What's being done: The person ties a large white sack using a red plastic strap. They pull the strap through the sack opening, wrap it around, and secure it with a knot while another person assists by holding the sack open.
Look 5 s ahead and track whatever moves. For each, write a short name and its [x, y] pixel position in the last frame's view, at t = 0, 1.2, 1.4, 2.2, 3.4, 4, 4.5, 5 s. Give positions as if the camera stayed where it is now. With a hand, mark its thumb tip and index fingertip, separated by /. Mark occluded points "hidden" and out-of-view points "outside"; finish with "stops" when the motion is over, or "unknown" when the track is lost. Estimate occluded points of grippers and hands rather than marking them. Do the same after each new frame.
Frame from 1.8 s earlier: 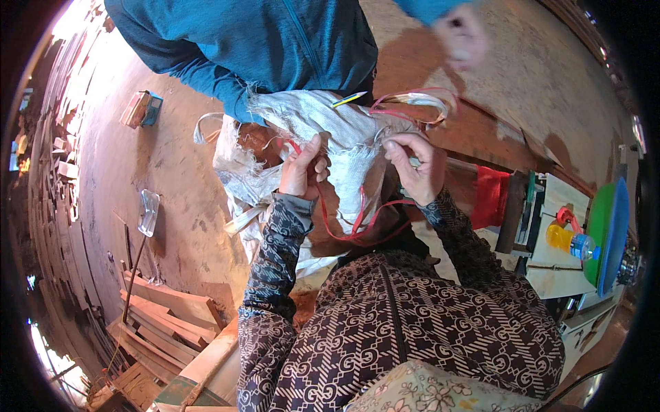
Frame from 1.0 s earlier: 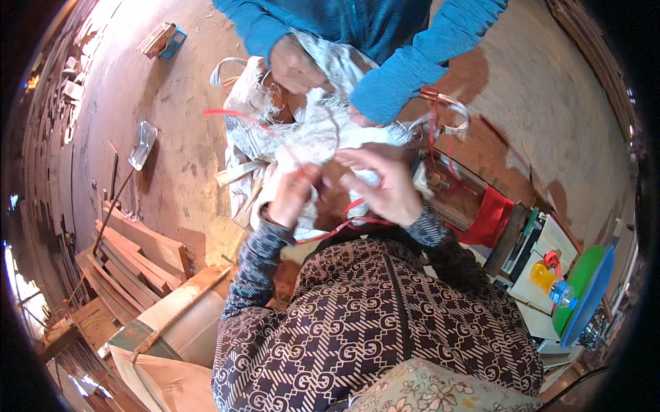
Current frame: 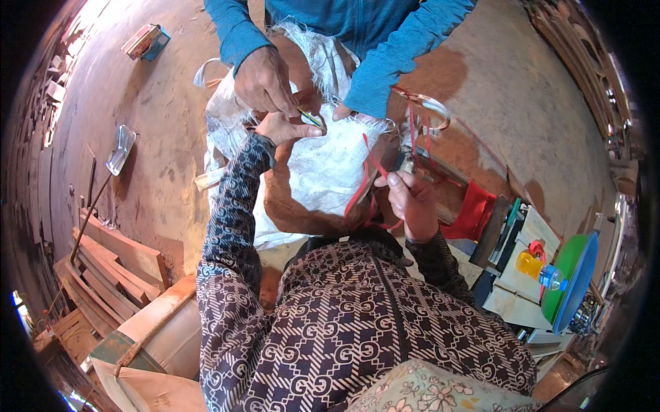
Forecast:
red plastic strap: [371, 175] [368, 180] [366, 175] [370, 190] [441, 196] [409, 157] [371, 199] [360, 227]
large white woven sack: [304, 154] [307, 152] [307, 151] [320, 156] [321, 152] [298, 145] stops
left hand: [315, 132]/[307, 114] [323, 139]/[319, 133] [324, 138]/[318, 130] [314, 126]/[312, 120] [300, 132]/[303, 126] [288, 133]/[278, 119] [355, 198]/[345, 165] [342, 223]/[353, 237]
right hand: [394, 178]/[380, 185] [366, 196]/[359, 200] [364, 194]/[357, 194] [401, 179]/[405, 166] [551, 249]/[554, 242] [413, 194]/[404, 185] [343, 270]/[338, 266] [382, 238]/[372, 241]

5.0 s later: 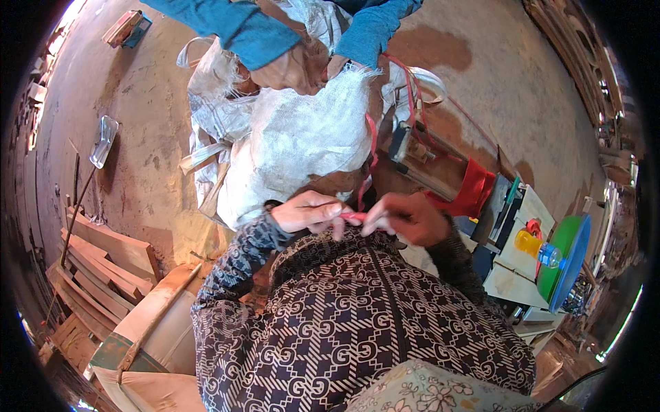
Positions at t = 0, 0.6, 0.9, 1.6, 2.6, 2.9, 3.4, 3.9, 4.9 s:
red plastic strap: [359, 211] [368, 173] [361, 161] [341, 162] [368, 118] [368, 107] [355, 103] [348, 104] [341, 113]
large white woven sack: [289, 129] [289, 129] [289, 129] [289, 129] [289, 129] [288, 117] [286, 121] [287, 124] [291, 113]
left hand: [340, 208]/[351, 222] [266, 185]/[268, 187] [299, 175]/[301, 180] [332, 157]/[334, 170] [298, 100]/[286, 99] [295, 86]/[300, 79] [312, 108]/[312, 101] [313, 110]/[308, 107] [311, 104]/[313, 107]
right hand: [383, 223]/[373, 226] [472, 176]/[468, 174] [444, 158]/[442, 141] [344, 166]/[341, 156] [350, 113]/[356, 110] [346, 104]/[355, 101] [341, 99]/[346, 97] [337, 101]/[344, 99] [327, 106]/[336, 107]

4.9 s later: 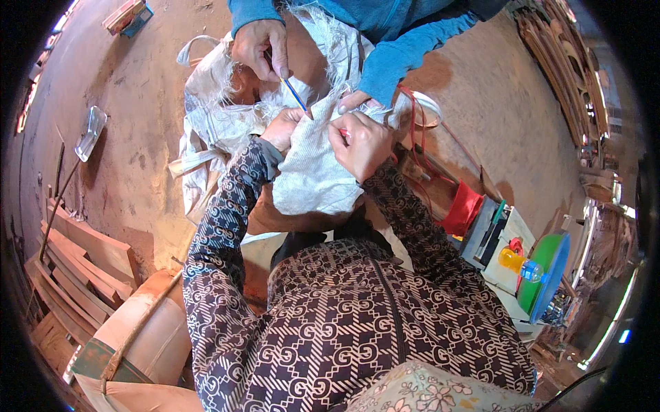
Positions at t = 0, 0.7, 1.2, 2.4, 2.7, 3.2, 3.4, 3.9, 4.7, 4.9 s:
red plastic strap: [344, 134] [347, 142] [342, 147] [349, 150] [330, 142] [338, 146] [337, 146] [333, 145] [362, 179] [365, 176]
large white woven sack: [294, 129] [302, 130] [304, 129] [304, 136] [299, 134] [299, 134] [298, 135] [297, 138] [323, 137] [319, 134]
left hand: [313, 121]/[314, 124] [315, 130]/[322, 125] [312, 132]/[318, 131] [309, 144]/[315, 135] [305, 144]/[313, 137] [308, 145]/[313, 127] [308, 145]/[312, 127] [306, 146]/[310, 129] [262, 128]/[275, 128] [264, 134]/[274, 129]
right hand: [332, 126]/[341, 128] [334, 134]/[342, 134] [327, 138]/[333, 137] [339, 145]/[344, 139] [325, 146]/[329, 140] [327, 141]/[333, 139] [325, 139]/[331, 137] [316, 138]/[325, 138] [293, 143]/[299, 142] [296, 149]/[300, 148]

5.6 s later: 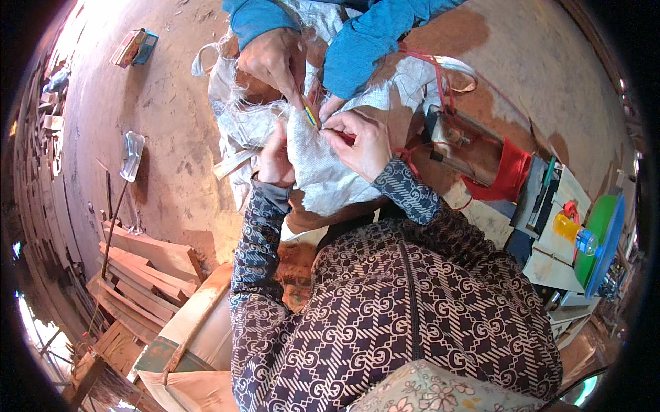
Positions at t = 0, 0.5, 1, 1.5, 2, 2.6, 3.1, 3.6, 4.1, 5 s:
red plastic strap: [397, 154] [389, 148] [387, 147] [394, 149] [354, 136] [347, 138] [314, 128] [243, 168] [237, 120] [299, 151]
large white woven sack: [315, 134] [308, 131] [312, 136] [312, 136] [309, 141] [309, 142] [312, 141] [295, 132] [320, 116] [284, 98]
left hand: [286, 128]/[308, 122] [302, 142]/[305, 134] [304, 141]/[306, 137] [300, 137]/[299, 132] [300, 139]/[308, 128] [307, 132]/[317, 124] [289, 125]/[296, 122] [159, 212]/[160, 213] [114, 185]/[116, 175] [268, 102]/[278, 99]
right hand: [326, 133]/[330, 126] [315, 137]/[323, 134] [324, 139]/[330, 138] [330, 134]/[336, 131] [332, 128]/[336, 126] [327, 135]/[330, 129] [335, 121]/[325, 109] [356, 156]/[349, 144] [350, 168]/[341, 159] [352, 136]/[343, 115]

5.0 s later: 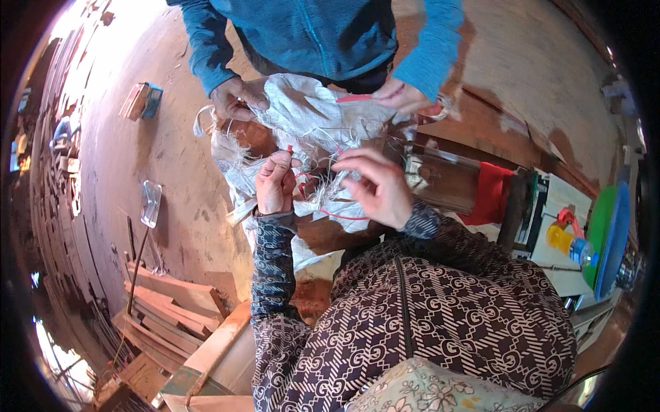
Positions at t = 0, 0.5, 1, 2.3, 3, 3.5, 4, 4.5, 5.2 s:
red plastic strap: [309, 196] [332, 201] [327, 216] [341, 158] [352, 195] [360, 199] [347, 199] [331, 192] [340, 205]
left hand: [280, 157]/[289, 154] [289, 180]/[298, 185] [219, 209]/[222, 207] [326, 174]/[336, 177] [347, 210]/[342, 202] [354, 209]/[352, 210] [350, 206]/[351, 208] [341, 204]/[335, 198] [322, 199]/[337, 202]
right hand: [346, 182]/[337, 167] [335, 130]/[337, 117] [394, 117]/[385, 117] [480, 76]/[463, 61] [378, 179]/[375, 177] [361, 167]/[359, 169] [350, 201]/[351, 194] [335, 191]/[338, 190] [336, 203]/[305, 191]

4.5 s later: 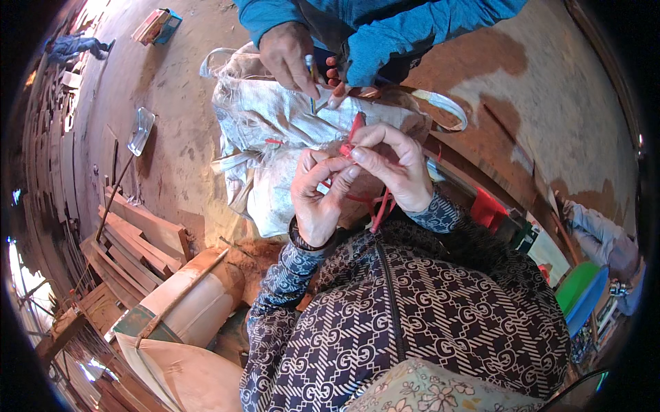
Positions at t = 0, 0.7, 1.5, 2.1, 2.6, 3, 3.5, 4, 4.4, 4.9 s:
red plastic strap: [351, 154] [358, 173] [358, 189] [355, 199] [348, 197] [353, 184] [363, 185] [369, 184] [374, 182] [379, 178]
left hand: [357, 171]/[352, 163] [338, 160]/[353, 168] [328, 157]/[332, 172] [316, 152]/[323, 166] [301, 145]/[303, 147] [297, 113]/[311, 109] [322, 128]/[329, 124] [327, 126]/[333, 119] [317, 144]/[331, 120] [349, 138]/[353, 126]
right hand: [357, 155]/[359, 155] [353, 169]/[325, 146] [339, 169]/[335, 158] [335, 162]/[333, 153] [334, 141]/[337, 139] [328, 107]/[335, 104] [342, 112]/[348, 110] [353, 118]/[359, 114] [356, 119]/[359, 116] [361, 126]/[358, 123]

